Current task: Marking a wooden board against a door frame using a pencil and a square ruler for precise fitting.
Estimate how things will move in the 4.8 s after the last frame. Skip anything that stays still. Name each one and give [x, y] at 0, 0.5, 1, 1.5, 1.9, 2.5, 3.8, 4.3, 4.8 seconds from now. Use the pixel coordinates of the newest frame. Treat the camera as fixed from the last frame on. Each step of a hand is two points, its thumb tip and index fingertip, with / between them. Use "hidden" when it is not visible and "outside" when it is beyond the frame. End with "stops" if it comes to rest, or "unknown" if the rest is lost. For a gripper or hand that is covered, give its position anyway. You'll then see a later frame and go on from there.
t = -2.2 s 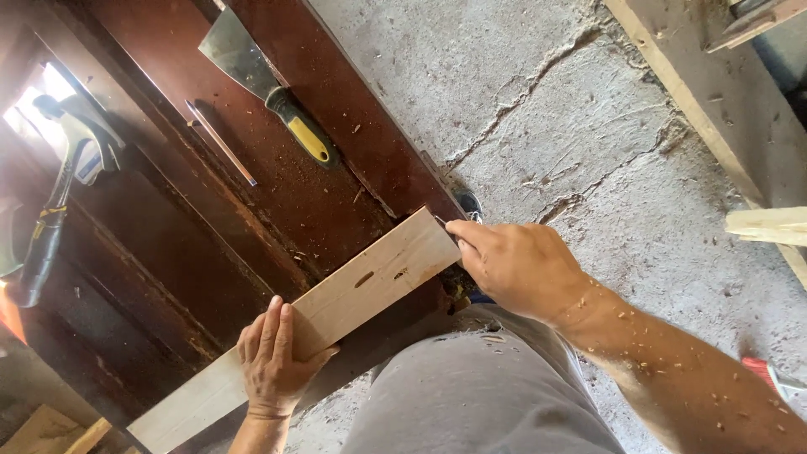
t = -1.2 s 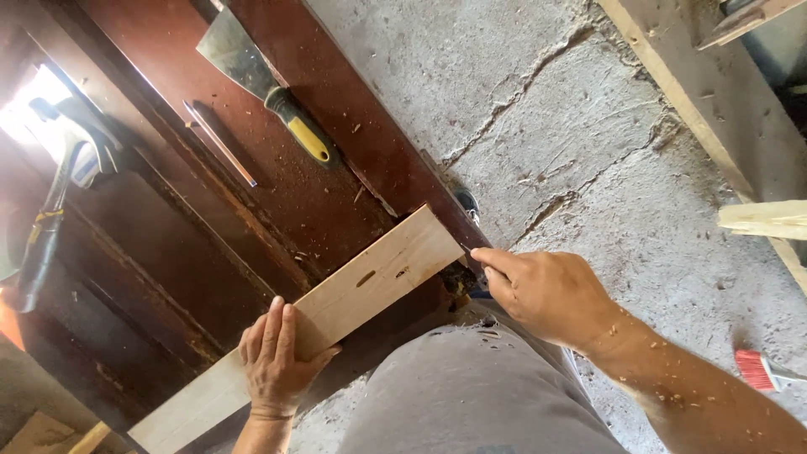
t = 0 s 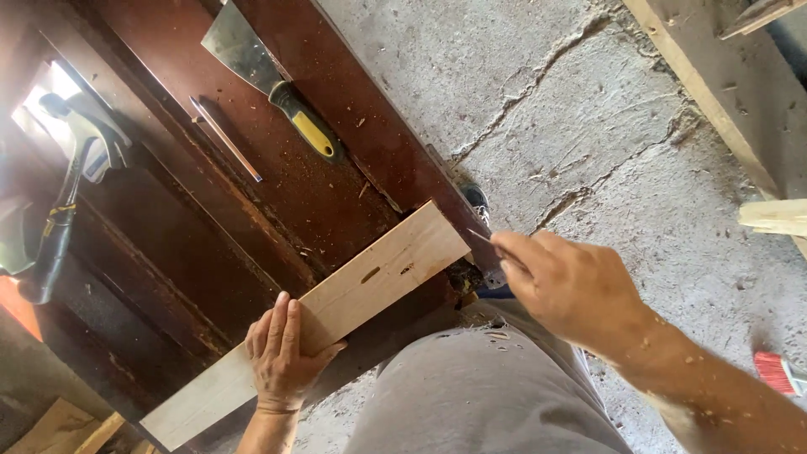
light wooden board: [310, 322] [307, 324] [308, 323] [307, 324] [306, 324] [303, 325] [276, 370] [207, 453] [269, 390]
small pointed marking tool: [492, 243] [454, 224] [466, 240] [483, 256] [491, 271] [494, 276] hidden hidden hidden
left hand: [346, 341]/[294, 303] [344, 341]/[293, 304] [344, 341]/[292, 305] [343, 342]/[293, 304] [342, 342]/[291, 304] [341, 340]/[290, 306] [329, 378]/[264, 346] [297, 432]/[285, 407] outside/[317, 452]
right hand: [511, 260]/[498, 238] [467, 232]/[460, 226] [468, 255]/[461, 231] [483, 277]/[475, 244] [490, 288]/[484, 257] [492, 295]/[489, 262] [401, 369]/[382, 338] unknown

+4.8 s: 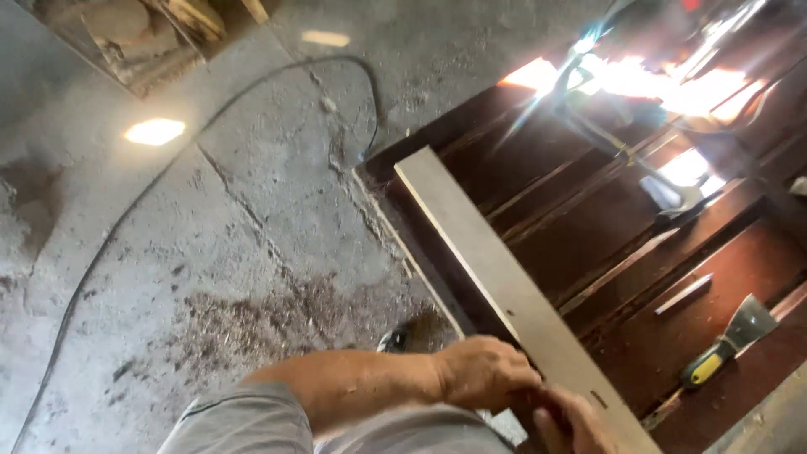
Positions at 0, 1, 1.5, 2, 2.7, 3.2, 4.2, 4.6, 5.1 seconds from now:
light wooden board: [520, 309] hidden hidden [489, 263] [494, 278] [514, 288] [526, 302] [520, 300] [516, 294]
small pointed marking tool: hidden hidden hidden [453, 267] [445, 161] [492, 176] [544, 289] [510, 292] [493, 307]
metal square ruler: hidden hidden outside outside outside [491, 123] [567, 230] [556, 231] [556, 231]
left hand: [532, 394]/[535, 386] [428, 308]/[426, 295] [465, 287]/[472, 278] [462, 280]/[470, 270] [466, 98]/[448, 137] [513, 133]/[498, 145] [575, 257]/[570, 258] [537, 302]/[529, 317] [502, 318]/[505, 309]

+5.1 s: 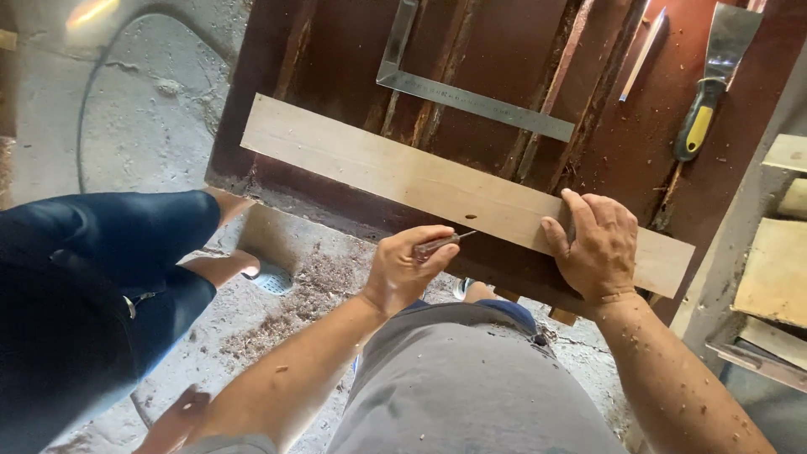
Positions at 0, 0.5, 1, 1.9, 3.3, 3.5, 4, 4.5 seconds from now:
light wooden board: [464, 193] [465, 196] [469, 198] [468, 195] [473, 200] [474, 201] [485, 205] [482, 205]
small pointed marking tool: [441, 242] [447, 240] [420, 230] [419, 227] [352, 198] [328, 190] [248, 168] [235, 172]
left hand: [456, 248]/[454, 234] [467, 242]/[465, 231] [442, 228]/[441, 223] [435, 228]/[434, 220] [361, 197]/[362, 195] [342, 191]/[338, 186] [259, 158]/[263, 163] [244, 170]/[233, 163]

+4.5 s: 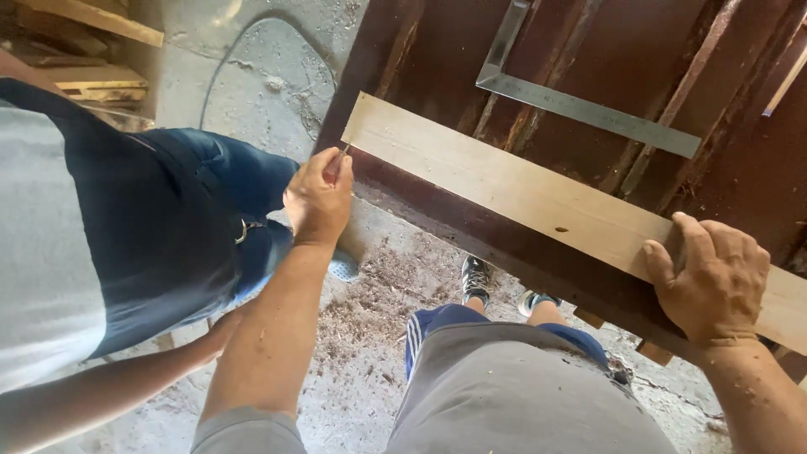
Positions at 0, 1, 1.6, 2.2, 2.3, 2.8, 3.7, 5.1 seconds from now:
small pointed marking tool: [338, 161] hidden [342, 157] [407, 179] [419, 183] [445, 198] [504, 224] [599, 280]
left hand: [346, 160]/[338, 152] [385, 175]/[376, 162] [351, 166]/[340, 153] [401, 181]/[393, 170] [432, 198]/[424, 188] [460, 215]/[453, 201] [502, 238]/[510, 253] [617, 303]/[611, 288]
right hand: [651, 247]/[682, 216] [651, 248]/[680, 219] [653, 246]/[681, 218] [651, 245]/[683, 218] [650, 245]/[682, 218] [651, 244]/[683, 218] [654, 245]/[683, 216] [683, 284]/[669, 214]

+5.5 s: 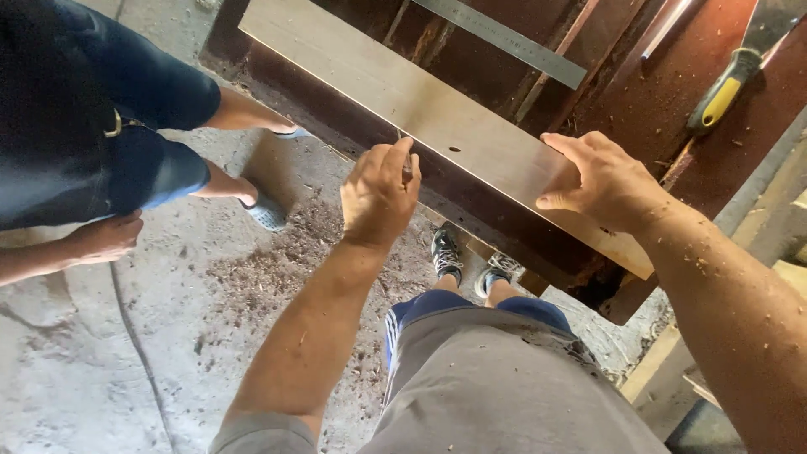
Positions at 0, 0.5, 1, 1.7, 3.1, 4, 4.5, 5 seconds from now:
light wooden board: [464, 131] [471, 134] [524, 167] [534, 176] [514, 133] [512, 131] [500, 146] [499, 150]
small pointed marking tool: [405, 154] [444, 170] [569, 240] [613, 272] [621, 273] [600, 267] [520, 238] [524, 210]
left hand: [413, 153]/[409, 140] [453, 179]/[449, 164] [572, 261]/[576, 238] [622, 290]/[626, 280] [632, 274]/[623, 261] [609, 275]/[596, 260] [532, 240]/[512, 225] [536, 215]/[522, 201]
right hand: [538, 198]/[547, 137] [544, 201]/[549, 138] [558, 211]/[558, 145] [553, 214]/[558, 142] [627, 212]/[613, 167] [627, 250]/[607, 190] [609, 261]/[603, 193] [606, 258]/[600, 190]

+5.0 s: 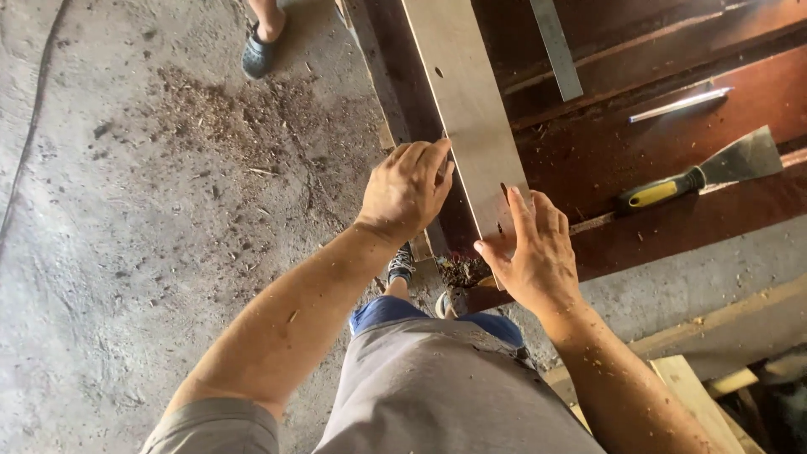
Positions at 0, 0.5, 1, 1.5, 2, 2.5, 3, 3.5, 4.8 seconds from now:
light wooden board: [463, 88] [468, 106] [477, 116] [477, 121] [473, 101] [453, 68] [454, 65] [453, 64] [748, 92]
small pointed marking tool: [445, 154] [473, 235] [471, 235] [463, 244] [455, 253] [409, 83] [408, 53] hidden hidden
left hand: [452, 166]/[449, 144] [477, 238]/[476, 228] [480, 243]/[479, 227] [494, 303]/[487, 296] [461, 256]/[457, 241] [415, 91]/[410, 72] [412, 62]/[407, 45] [470, 246]/[459, 247] [384, 282]/[386, 258]
right hand: [478, 242]/[514, 187] [482, 247]/[516, 189] [496, 235]/[515, 192] [494, 238]/[515, 194] [497, 238]/[518, 194] [488, 241]/[511, 194] [488, 234]/[510, 187] [489, 237]/[512, 189] [728, 282]/[700, 284]

